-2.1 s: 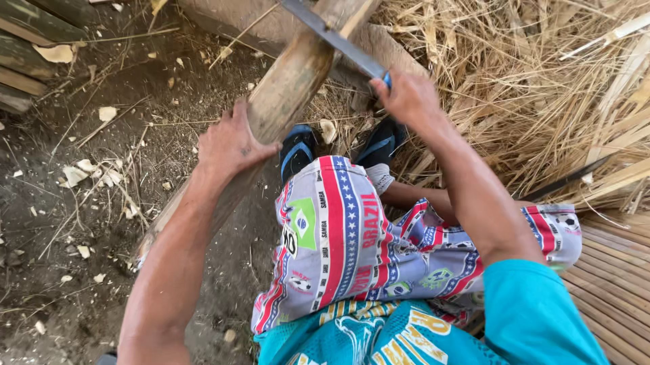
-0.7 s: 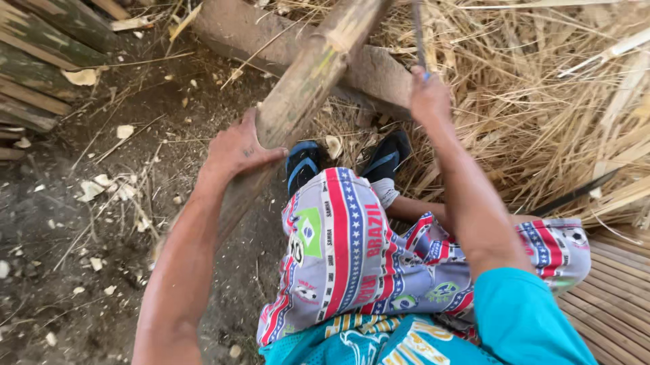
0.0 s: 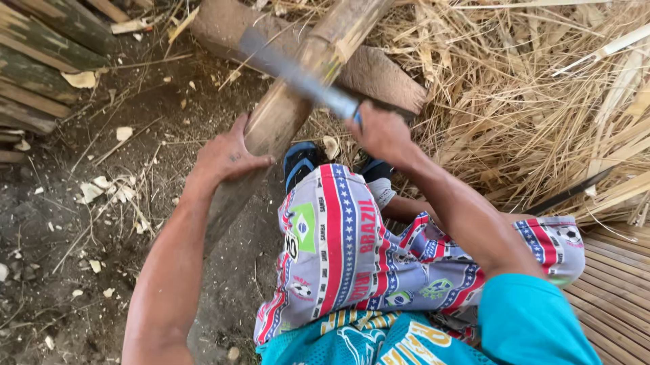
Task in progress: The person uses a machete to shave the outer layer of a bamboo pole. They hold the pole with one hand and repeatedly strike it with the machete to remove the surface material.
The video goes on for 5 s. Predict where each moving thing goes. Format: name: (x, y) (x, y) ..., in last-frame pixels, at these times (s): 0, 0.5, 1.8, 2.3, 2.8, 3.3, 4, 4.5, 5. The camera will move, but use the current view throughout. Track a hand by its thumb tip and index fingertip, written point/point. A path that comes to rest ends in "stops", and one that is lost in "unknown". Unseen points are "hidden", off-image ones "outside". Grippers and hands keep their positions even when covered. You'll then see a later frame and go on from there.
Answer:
bamboo pole: (276, 122) (275, 124) (289, 126) (293, 121) (297, 127) (296, 111) (292, 122) (290, 130) (288, 131)
machete with blue handle: (310, 85) (405, 46) (310, 92) (346, 57) (401, 46) (306, 128) (348, 49) (420, 36) (323, 70)
left hand: (271, 164)/(241, 112) (272, 168)/(248, 111) (291, 170)/(260, 116) (293, 170)/(264, 109) (288, 169)/(266, 119) (290, 170)/(262, 127) (286, 172)/(260, 120) (282, 181)/(254, 129) (282, 178)/(254, 129)
right hand: (348, 125)/(368, 120) (403, 72)/(412, 83) (346, 123)/(369, 119) (368, 92)/(391, 94) (414, 90)/(432, 92) (347, 134)/(368, 122) (375, 95)/(397, 88) (422, 66)/(436, 82) (358, 109)/(379, 110)

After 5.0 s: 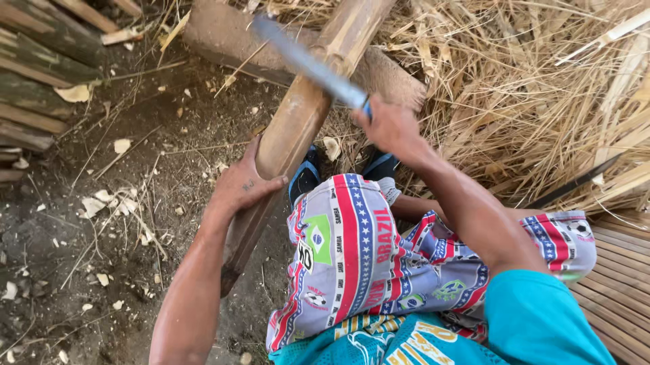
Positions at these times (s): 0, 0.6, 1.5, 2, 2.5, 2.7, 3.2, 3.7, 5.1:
bamboo pole: (288, 136) (278, 151) (286, 132) (289, 134) (291, 137) (290, 133) (293, 131) (293, 136) (296, 141)
machete with blue handle: (321, 73) (294, 131) (365, 52) (319, 70) (306, 79) (350, 57) (347, 49) (370, 53) (368, 48)
left hand: (285, 184)/(254, 134) (284, 180)/(259, 129) (279, 182)/(252, 133) (287, 181)/(256, 130) (289, 181)/(258, 131) (286, 178)/(256, 127) (288, 179)/(255, 130) (280, 178)/(266, 140) (280, 174)/(261, 145)
right hand: (358, 111)/(379, 111) (344, 133)/(360, 126) (390, 98)/(403, 87) (361, 111)/(374, 101) (356, 119)/(365, 102) (374, 99)/(382, 85) (378, 93)/(388, 87) (388, 101)/(402, 86) (404, 92)/(412, 83)

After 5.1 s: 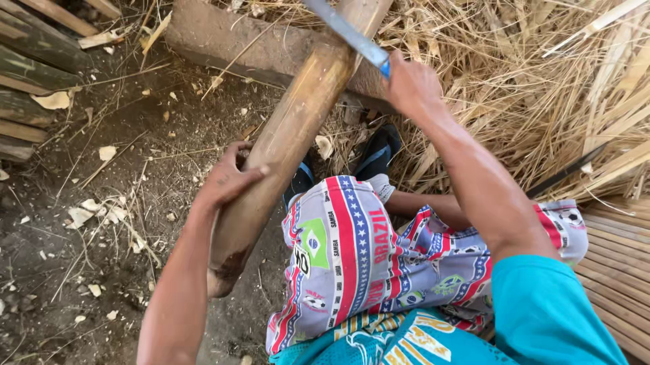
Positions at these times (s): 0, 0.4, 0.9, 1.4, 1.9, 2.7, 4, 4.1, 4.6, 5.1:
bamboo pole: (284, 138) (275, 153) (282, 135) (287, 139) (285, 139) (285, 140) (279, 140) (280, 138) (277, 140) (282, 152)
machete with blue handle: (351, 36) (279, 136) (336, 49) (361, 34) (343, 47) (332, 54) (407, 25) (378, 30) (293, 87) (277, 128)
left hand: (270, 173)/(249, 143) (272, 184)/(249, 135) (276, 183)/(245, 131) (271, 166)/(256, 137) (271, 178)/(258, 139) (277, 186)/(248, 135) (272, 184)/(249, 133) (271, 184)/(249, 132) (279, 181)/(245, 130) (288, 184)/(257, 130)
right hand: (391, 80)/(399, 70) (350, 126)/(355, 121) (365, 94)/(369, 85) (394, 70)/(401, 62) (369, 95)/(375, 80) (366, 96)/(373, 90) (414, 63)/(424, 60) (402, 69)/(410, 65) (355, 118)/(361, 109) (346, 144)/(352, 126)

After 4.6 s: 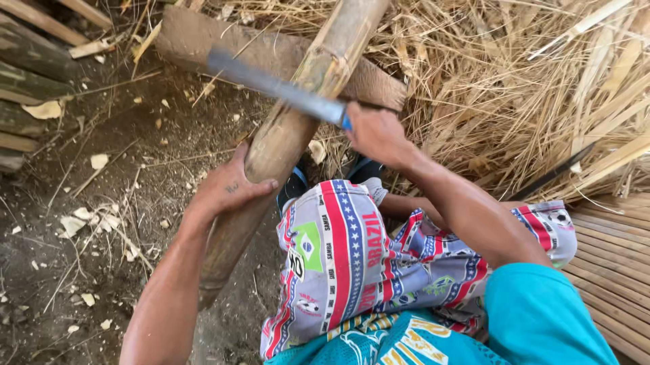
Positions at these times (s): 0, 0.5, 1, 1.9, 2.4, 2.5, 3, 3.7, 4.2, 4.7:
bamboo pole: (276, 146) (281, 158) (291, 149) (293, 98) (285, 131) (289, 116) (281, 155) (288, 160) (279, 162) (277, 156)
machete with blue handle: (292, 93) (276, 134) (332, 51) (361, 39) (356, 37) (346, 39) (364, 43) (330, 61) (293, 87) (343, 56)
left hand: (278, 188)/(244, 136) (287, 191)/(256, 136) (296, 194)/(259, 134) (311, 117)/(278, 62) (292, 169)/(254, 124) (309, 142)/(270, 91) (278, 198)/(250, 152) (290, 199)/(258, 157) (288, 186)/(251, 147) (285, 186)/(251, 146)
right hand: (354, 125)/(359, 116) (344, 151)/(350, 133) (371, 92)/(377, 86) (384, 95)/(402, 80) (381, 95)/(403, 81) (377, 97)/(397, 82) (395, 95)/(411, 75) (369, 102)/(378, 89) (351, 127)/(357, 110) (374, 100)/(380, 83)

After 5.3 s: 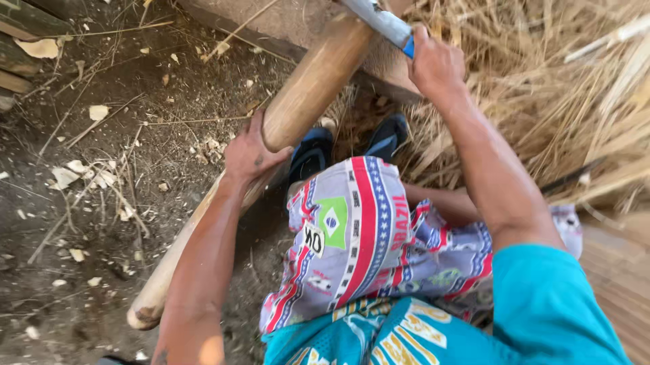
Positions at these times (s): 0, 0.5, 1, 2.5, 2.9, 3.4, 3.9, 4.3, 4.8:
bamboo pole: (284, 124) (290, 127) (286, 126) (290, 135) (289, 131) (288, 128) (293, 131) (297, 136) (300, 139)
machete with blue handle: (380, 20) (492, 20) (424, 35) (384, 35) (438, 21) (400, 26) (472, 24) (321, 94) (450, 36)
left hand: (292, 154)/(261, 108) (297, 154)/(266, 107) (294, 160)/(264, 106) (297, 157)/(261, 113) (297, 156)/(261, 110) (295, 152)/(263, 109) (299, 156)/(267, 114) (304, 162)/(276, 115) (307, 161)/(278, 115)
right hand: (391, 86)/(396, 75) (471, 32)/(489, 27) (421, 65)/(444, 59) (376, 55)/(404, 59) (423, 5)/(429, 12) (391, 36)/(417, 38) (461, 26)/(476, 36) (362, 107)/(388, 105) (439, 28)/(455, 36)

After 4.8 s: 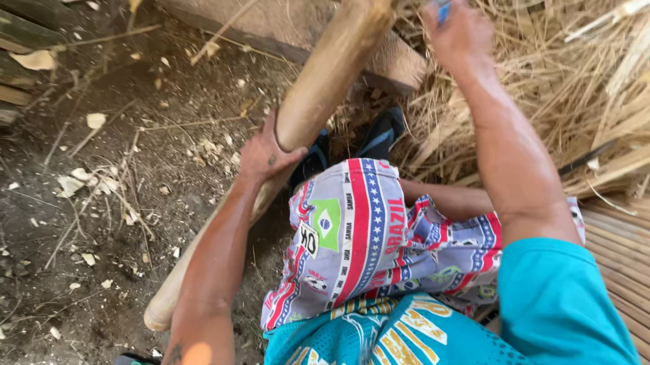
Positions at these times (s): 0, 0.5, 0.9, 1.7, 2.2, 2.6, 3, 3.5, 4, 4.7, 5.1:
bamboo pole: (295, 130) (297, 127) (300, 126) (278, 139) (284, 137) (283, 137) (284, 135) (281, 134) (285, 139) stops
machete with blue handle: (441, 10) (400, 14) (396, 17) (396, 18) (365, 20) (305, 86) (295, 98) (298, 94) (435, 7) (285, 95) (300, 110)
left hand: (303, 152)/(271, 107) (309, 154)/(274, 109) (312, 153)/(276, 107) (291, 164)/(256, 119) (295, 163)/(262, 120) (291, 162)/(261, 118) (289, 162)/(260, 121) (286, 162)/(260, 121) (289, 164)/(261, 124) (296, 161)/(259, 116) (297, 159)/(260, 117)
right hand: (428, 3)/(447, 11) (390, 27)/(420, 26) (380, 49)/(415, 38) (396, 48)/(424, 32) (361, 72)/(384, 62) (348, 100)/(374, 87) (344, 100)/(371, 84) (346, 100)/(376, 85) (418, 18)/(438, 31) (335, 111)/(360, 100) (347, 105)/(373, 90)

